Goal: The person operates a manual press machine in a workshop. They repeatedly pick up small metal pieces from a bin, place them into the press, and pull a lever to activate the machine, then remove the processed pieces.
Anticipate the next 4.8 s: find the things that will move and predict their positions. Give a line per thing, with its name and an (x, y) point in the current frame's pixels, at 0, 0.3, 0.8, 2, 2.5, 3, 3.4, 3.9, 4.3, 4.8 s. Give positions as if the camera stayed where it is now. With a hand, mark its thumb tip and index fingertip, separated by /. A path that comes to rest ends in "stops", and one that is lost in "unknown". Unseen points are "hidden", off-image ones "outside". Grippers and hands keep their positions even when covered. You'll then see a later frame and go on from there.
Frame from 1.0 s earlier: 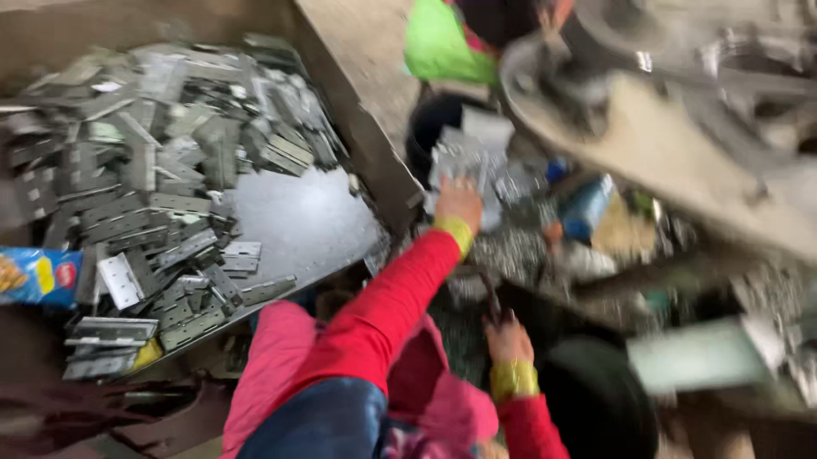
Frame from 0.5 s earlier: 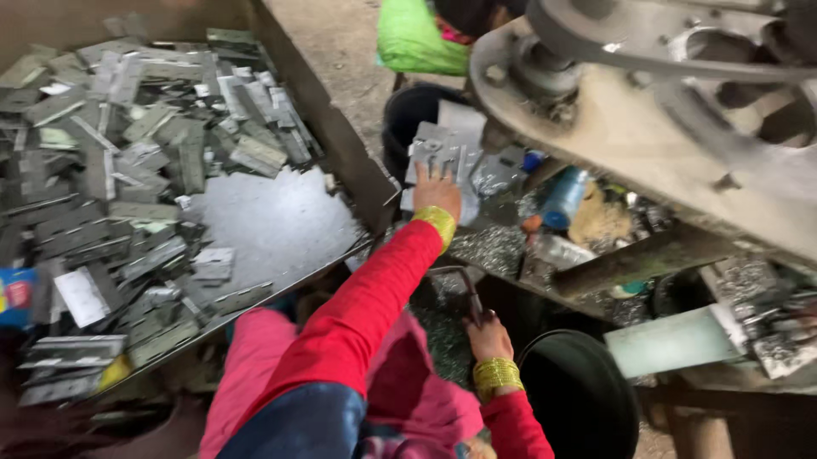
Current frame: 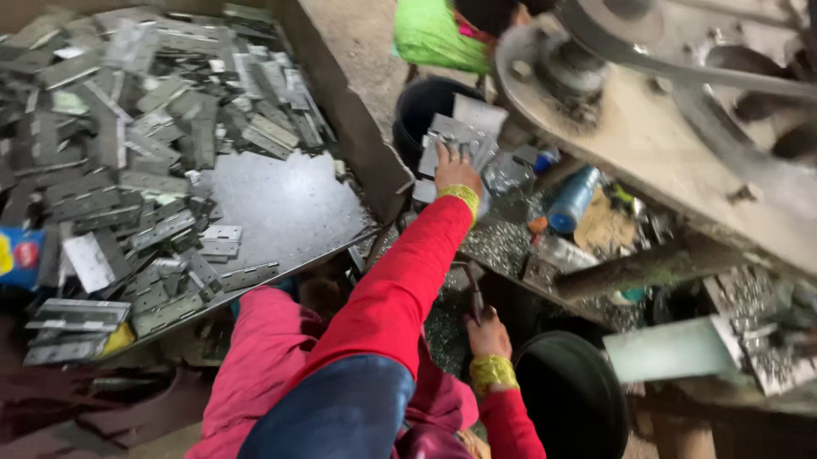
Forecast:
curved metal press lever: (475, 291) (485, 255) (475, 228) (476, 238) (474, 239) (481, 249) (478, 254) (476, 278) (472, 289) (475, 284)
steel hinge: (249, 275) (249, 275) (265, 246) (292, 232) (297, 236) (466, 185) (470, 182) (470, 173) (469, 167) (473, 155)
steel hinge: (480, 153) (474, 151) (474, 151) (474, 151) (474, 151) (474, 151) (474, 143) (477, 131) (480, 124) (480, 124)
left hand: (473, 175)/(469, 163) (403, 232)/(408, 216) (267, 229)/(266, 226) (294, 234)/(289, 227) (289, 229)/(290, 232) (460, 201)/(465, 182) (470, 212)/(460, 214) (466, 205)/(459, 206) (460, 193)/(458, 185) (463, 187)/(465, 173)
right hand: (467, 317)/(480, 318) (487, 278)/(511, 277) (498, 233)/(518, 245) (494, 250)/(510, 255) (490, 254)/(504, 260) (483, 263)/(499, 265) (472, 277)/(497, 270) (470, 304)/(488, 303) (465, 314)/(481, 316) (469, 309)/(486, 311)

